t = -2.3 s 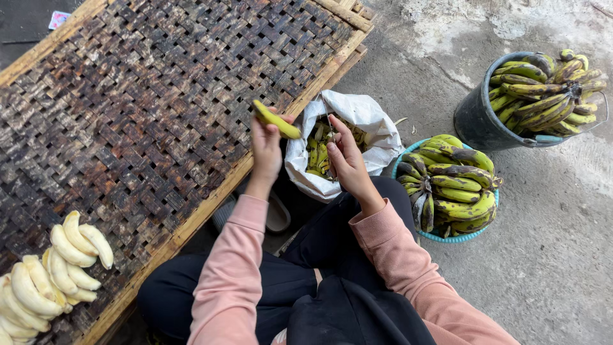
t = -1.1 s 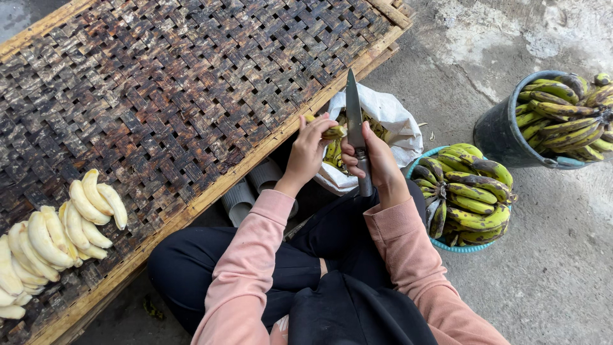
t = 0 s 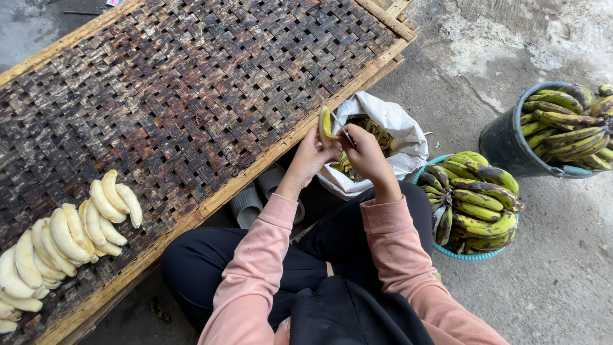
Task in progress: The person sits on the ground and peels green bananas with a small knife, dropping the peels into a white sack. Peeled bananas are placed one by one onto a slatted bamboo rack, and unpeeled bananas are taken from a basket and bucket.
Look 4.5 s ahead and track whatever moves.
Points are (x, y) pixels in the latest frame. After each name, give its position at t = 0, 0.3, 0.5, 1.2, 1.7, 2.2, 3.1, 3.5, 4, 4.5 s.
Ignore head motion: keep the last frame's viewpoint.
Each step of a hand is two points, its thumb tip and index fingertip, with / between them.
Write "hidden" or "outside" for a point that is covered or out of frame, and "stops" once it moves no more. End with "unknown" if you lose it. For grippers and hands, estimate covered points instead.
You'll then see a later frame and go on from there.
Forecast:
small knife: (344, 132) (378, 113) (365, 115) (392, 127) (376, 123) (305, 161) (296, 160) (298, 143) (307, 125) (366, 120)
yellow-green banana: (327, 127) (327, 140) (340, 139) (297, 134) (348, 142) (288, 143) (294, 148) (311, 157) (319, 151) (212, 130)
left hand: (339, 146)/(331, 123) (338, 149)/(333, 134) (347, 149)/(342, 135) (281, 132)/(286, 123) (334, 140)/(333, 135) (264, 126)/(277, 114) (274, 126)/(284, 122) (298, 133)/(304, 127) (313, 127)/(324, 120) (223, 138)/(216, 137)
right hand: (339, 139)/(340, 137) (374, 126)/(378, 127) (355, 137)/(356, 128) (374, 127)/(373, 129) (355, 137)/(356, 130) (319, 179)/(311, 150) (313, 178)/(304, 152) (319, 165)/(313, 142) (327, 157)/(325, 129) (369, 138)/(389, 111)

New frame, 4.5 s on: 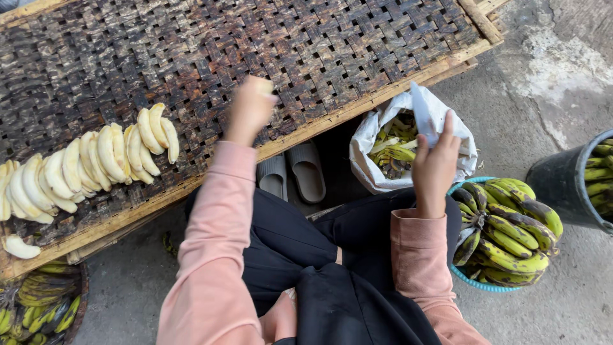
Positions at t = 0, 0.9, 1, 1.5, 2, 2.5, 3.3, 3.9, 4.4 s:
small knife: (423, 117) (503, 282) (500, 292) (578, 302) (567, 235) (560, 250) (568, 238) (583, 160) (363, 34)
yellow-green banana: (263, 88) (173, 138) stops
bunch of spotted green bananas: (519, 226) (519, 226) (519, 226) (519, 226) (519, 226) (527, 234) (531, 236) (533, 197) (363, 29)
left hand: (272, 98)/(265, 96) (318, 99)/(338, 81) (396, 139)/(411, 122) (493, 216)/(487, 200) (503, 251)/(507, 198) (483, 271)/(521, 219) (488, 244)/(514, 205) (502, 182)/(528, 169) (348, 46)/(355, 38)
right hand: (420, 137)/(452, 113) (537, 257)/(556, 255) (535, 258)/(553, 255) (575, 287)/(576, 284) (554, 237)/(544, 241) (545, 247)/(535, 247) (550, 264)/(547, 253) (559, 198)/(557, 180) (374, 54)/(376, 38)

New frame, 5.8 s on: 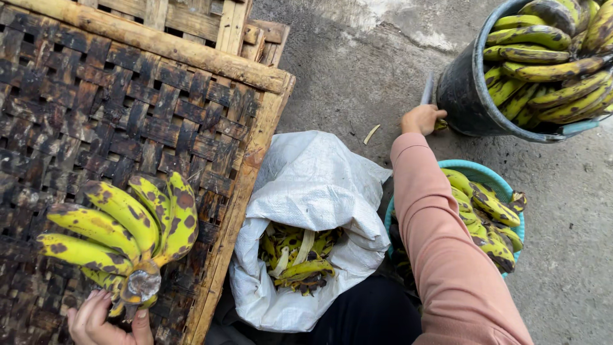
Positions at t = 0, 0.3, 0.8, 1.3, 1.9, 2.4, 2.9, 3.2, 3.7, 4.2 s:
small knife: (427, 94) (419, 97) (406, 113) (411, 125) outside outside (294, 319) (319, 295) outside outside
dark-tipped banana: (440, 124) (401, 113) (397, 120) (404, 113) outside outside outside outside outside outside
left hand: (143, 306)/(109, 299) (148, 303)/(111, 291) (148, 305)/(111, 292) (146, 317)/(109, 311) outside/(283, 316) outside (252, 344)/(246, 344) outside/(163, 311) outside/(191, 309) outside/(241, 318)
right hand: (426, 109)/(441, 105) (408, 115)/(426, 112) (392, 128)/(401, 127) (390, 101)/(394, 108) outside outside (302, 312)/(283, 321) (319, 282)/(305, 279) outside outside

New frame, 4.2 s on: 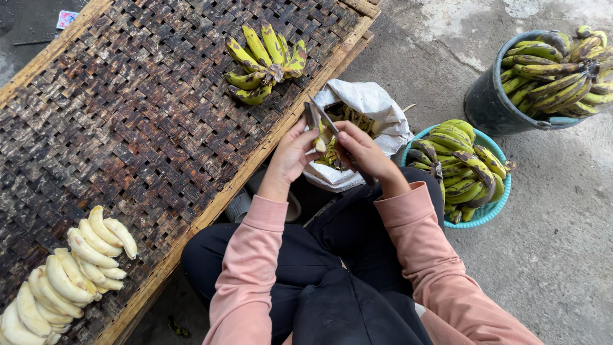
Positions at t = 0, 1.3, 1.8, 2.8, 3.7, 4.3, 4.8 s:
small knife: (332, 129) (313, 143) (308, 141) (339, 118) (336, 130) (340, 118) (339, 126)
dark-tipped banana: (315, 127) (303, 134) (299, 133) (317, 143) (328, 145) (317, 136) (318, 138)
left hand: (316, 130)/(318, 112) (297, 131)/(307, 129) (298, 133)/(305, 129) (326, 149)/(327, 141) (333, 149)/(334, 139) (307, 132)/(316, 132) (333, 154)/(326, 129)
right hand: (342, 134)/(330, 131) (318, 164)/(319, 124) (322, 155)/(314, 129) (344, 131)/(338, 113) (340, 135)/(330, 120) (332, 144)/(331, 129) (345, 136)/(344, 130)

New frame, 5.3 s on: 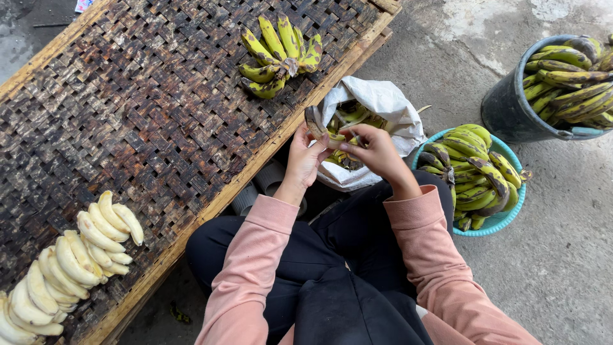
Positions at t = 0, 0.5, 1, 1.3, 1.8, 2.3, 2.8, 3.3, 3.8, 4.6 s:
small knife: (356, 140) (390, 154) (327, 127) (358, 135) (309, 159) (295, 158) (290, 139) (328, 120) (344, 123) (355, 122)
dark-tipped banana: (320, 129) (337, 153) (329, 131) (331, 145) (294, 142) (289, 143) (301, 150) (292, 147) (105, 200) (138, 202)
left hand: (327, 134)/(319, 120) (338, 156)/(341, 134) (331, 140)/(328, 125) (329, 138)/(332, 121) (274, 124)/(285, 120) (268, 122)/(281, 116) (283, 127)/(296, 122) (301, 132)/(297, 121) (121, 192)/(114, 193) (267, 79)/(256, 53)
right hand: (343, 146)/(343, 133) (381, 107)/(380, 111) (335, 142)/(341, 110) (362, 120)/(352, 127) (315, 166)/(308, 140) (311, 171)/(301, 145) (315, 162)/(307, 133) (336, 141)/(340, 111) (348, 136)/(357, 108) (353, 132)/(362, 107)

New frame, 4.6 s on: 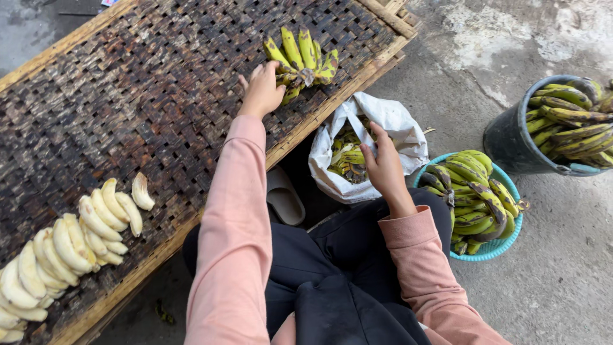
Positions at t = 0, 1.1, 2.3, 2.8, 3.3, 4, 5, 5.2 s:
small knife: (364, 136) (322, 153) (373, 132) (341, 148) (378, 130) (384, 138) (338, 152) (377, 127)
green banana: hidden (308, 140) (347, 162) (338, 150) (341, 154) (346, 146) (322, 142) (323, 140)
left hand: (282, 86)/(275, 61) (318, 140)/(323, 139) (354, 168)/(360, 156) (342, 159)/(348, 154) (341, 155)/(345, 140) (354, 150)/(349, 139) (305, 132)/(322, 127) (325, 139)/(318, 124)
right hand: (361, 145)/(373, 122) (332, 171)/(339, 139) (371, 143)/(381, 125) (353, 163)/(354, 128) (379, 140)/(378, 125) (373, 135)/(368, 139) (350, 161)/(353, 146) (367, 148)/(375, 133)

